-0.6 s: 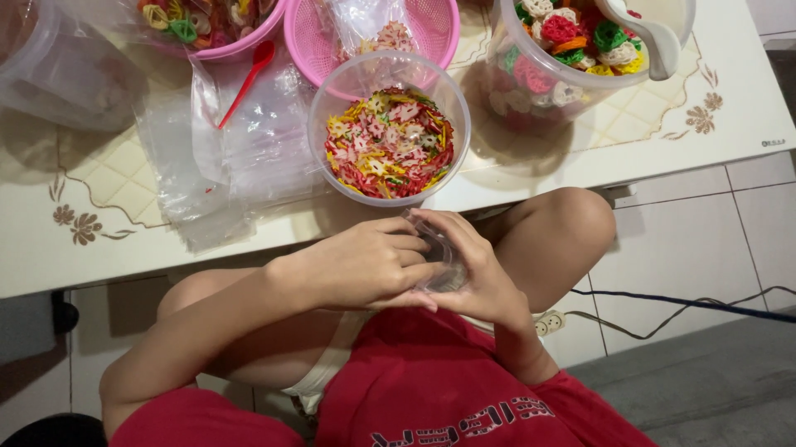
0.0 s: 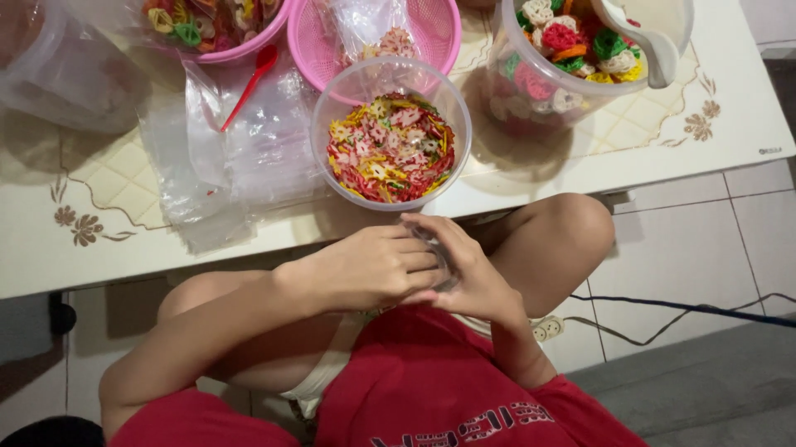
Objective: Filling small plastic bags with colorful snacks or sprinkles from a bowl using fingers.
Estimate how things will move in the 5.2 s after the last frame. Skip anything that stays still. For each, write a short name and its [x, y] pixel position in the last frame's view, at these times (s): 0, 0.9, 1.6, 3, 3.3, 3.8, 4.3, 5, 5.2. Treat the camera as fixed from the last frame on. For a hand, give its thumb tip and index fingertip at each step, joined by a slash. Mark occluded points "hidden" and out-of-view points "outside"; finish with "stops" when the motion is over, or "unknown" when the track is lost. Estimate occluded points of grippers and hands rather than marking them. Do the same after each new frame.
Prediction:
small clear plastic bag: [438, 261] [469, 217] [466, 215] [469, 209] [475, 203] [468, 202] stops
clear plastic spoon: [359, 109] [357, 114] [388, 129] [392, 133] [416, 159] [385, 117] [383, 132] [387, 141] [390, 145]
left hand: [442, 297]/[436, 273] [338, 113]/[330, 116] [370, 130]/[368, 132] [369, 135]/[375, 130] [381, 162]/[391, 158] [342, 117]/[355, 113] [354, 132]/[362, 138] [357, 144]/[365, 141] [361, 146]/[370, 143]
right hand: [403, 302]/[407, 216] [437, 244]/[466, 172] [436, 244]/[462, 174] [433, 240]/[468, 167] [433, 227]/[480, 157] [430, 226]/[478, 156] [426, 226]/[477, 155] [426, 228]/[473, 157] [426, 229]/[471, 158]

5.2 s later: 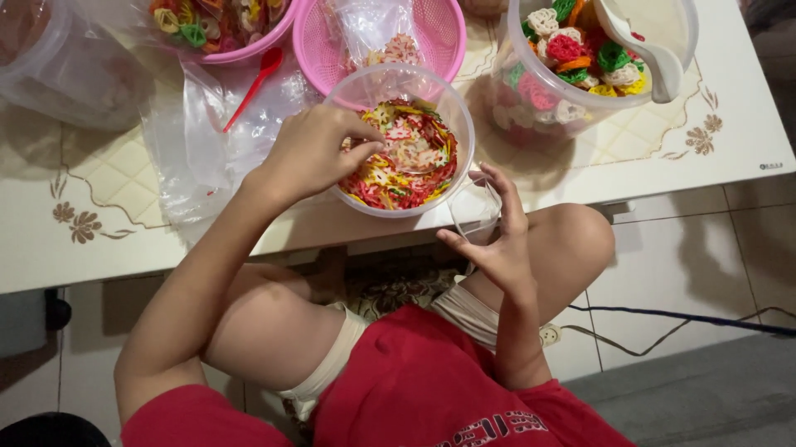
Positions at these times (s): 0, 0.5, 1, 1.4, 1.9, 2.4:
clear plastic spoon: [400, 149] [404, 141] [417, 143] [420, 145] [447, 179] [366, 120]
left hand: [371, 148]/[380, 145] [373, 141]/[381, 136] [386, 143]/[392, 138] [385, 145]/[393, 137] [408, 188]/[420, 166] [336, 117]/[333, 115]
right hand: [433, 234]/[481, 165] [439, 237]/[480, 164] [438, 232]/[483, 160] [440, 231]/[489, 160] [436, 226]/[490, 154] [440, 224]/[494, 152]

